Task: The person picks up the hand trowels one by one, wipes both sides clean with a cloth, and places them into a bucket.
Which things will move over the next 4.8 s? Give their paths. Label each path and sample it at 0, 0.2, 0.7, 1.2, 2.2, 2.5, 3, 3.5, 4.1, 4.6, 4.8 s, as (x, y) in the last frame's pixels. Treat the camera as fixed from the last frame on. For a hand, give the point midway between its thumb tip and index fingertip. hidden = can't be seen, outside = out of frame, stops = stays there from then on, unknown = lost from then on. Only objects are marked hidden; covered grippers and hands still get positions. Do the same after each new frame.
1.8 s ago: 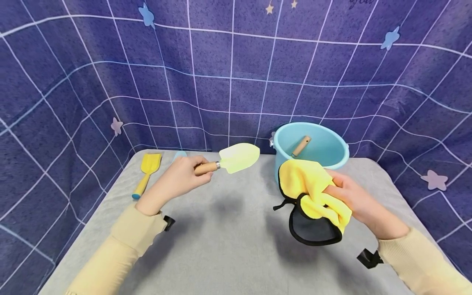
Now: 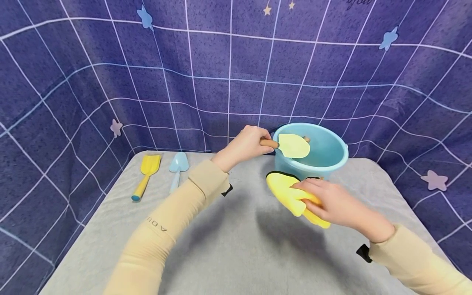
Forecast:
light green trowel with wooden handle: (285, 146) (286, 146) (287, 148) (290, 147) (289, 153) (289, 154) (287, 152) (298, 154) stops
left hand: (267, 147) (270, 148) (272, 146) (277, 144) (285, 151) (284, 153) (280, 146) (268, 149) (224, 163) (186, 180) (175, 185)

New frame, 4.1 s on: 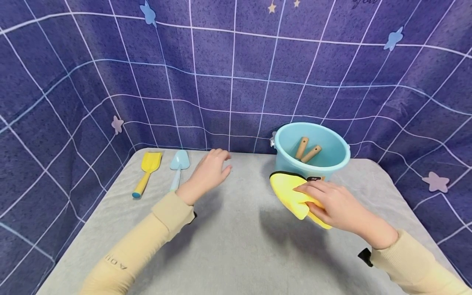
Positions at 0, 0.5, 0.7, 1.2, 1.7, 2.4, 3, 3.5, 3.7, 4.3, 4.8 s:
light blue trowel: (179, 169) (179, 169) (179, 169) (179, 169) (179, 168) (181, 168) (183, 166) (188, 163) (190, 164) (208, 176) (227, 187)
yellow cloth with black trim: (298, 198) (297, 202) (297, 203) (296, 206) (297, 206) (297, 205) (297, 201) (299, 198) (299, 196) (297, 192) (293, 190)
left hand: (225, 162) (187, 178) (176, 182) (169, 185) (172, 182) (170, 179) (169, 178) (171, 176) (174, 177) (188, 188) (204, 198)
right hand: (297, 197) (298, 201) (297, 202) (297, 205) (297, 204) (298, 203) (299, 200) (301, 196) (301, 195) (298, 190) (293, 188)

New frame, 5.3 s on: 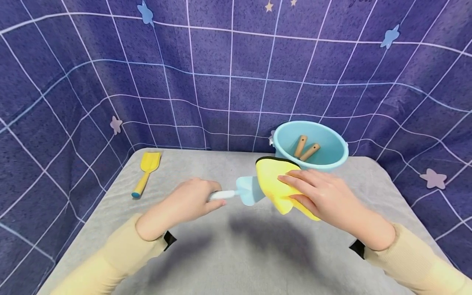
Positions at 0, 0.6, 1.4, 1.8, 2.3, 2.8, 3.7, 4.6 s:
light blue trowel: (239, 193) (248, 198) (249, 202) (251, 203) (253, 204) (248, 204) (234, 204) (241, 205)
yellow cloth with black trim: (283, 187) (278, 189) (280, 196) (282, 196) (284, 196) (289, 198) (295, 199) (291, 182)
left hand: (217, 202) (229, 206) (235, 209) (235, 209) (231, 209) (224, 210) (209, 212) (216, 212)
right hand: (280, 187) (270, 190) (270, 203) (271, 203) (274, 203) (279, 204) (283, 203) (279, 183)

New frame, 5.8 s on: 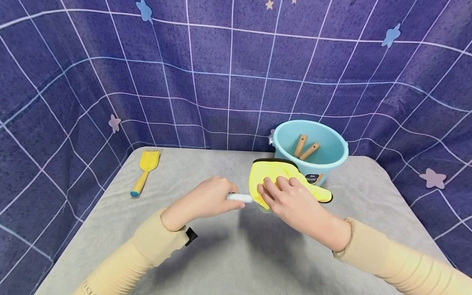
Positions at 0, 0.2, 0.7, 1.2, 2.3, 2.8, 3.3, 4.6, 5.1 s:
light blue trowel: (249, 199) (249, 200) (251, 203) (244, 202) (227, 199) (218, 197) (228, 203) (242, 200) (247, 204)
yellow cloth with black trim: (282, 184) (283, 185) (285, 187) (287, 188) (297, 192) (298, 190) (291, 183) (275, 192) (278, 196)
left hand: (235, 205) (235, 205) (229, 208) (221, 208) (204, 207) (196, 207) (205, 210) (226, 204) (231, 209)
right hand: (261, 188) (262, 190) (265, 192) (269, 194) (280, 197) (284, 194) (280, 187) (262, 198) (264, 203)

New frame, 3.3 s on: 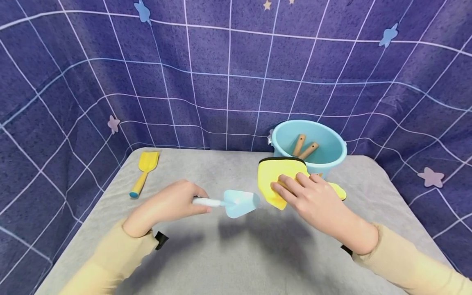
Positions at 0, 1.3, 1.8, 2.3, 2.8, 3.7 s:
light blue trowel: (227, 203) (241, 200) (246, 204) (249, 206) (246, 206) (235, 204)
yellow cloth with black trim: (290, 183) (274, 191) (276, 196) (281, 196) (286, 196) (292, 197)
left hand: (204, 210) (225, 204) (230, 209) (229, 210) (224, 211) (212, 209)
right hand: (279, 186) (260, 198) (263, 203) (266, 204) (272, 203) (279, 202)

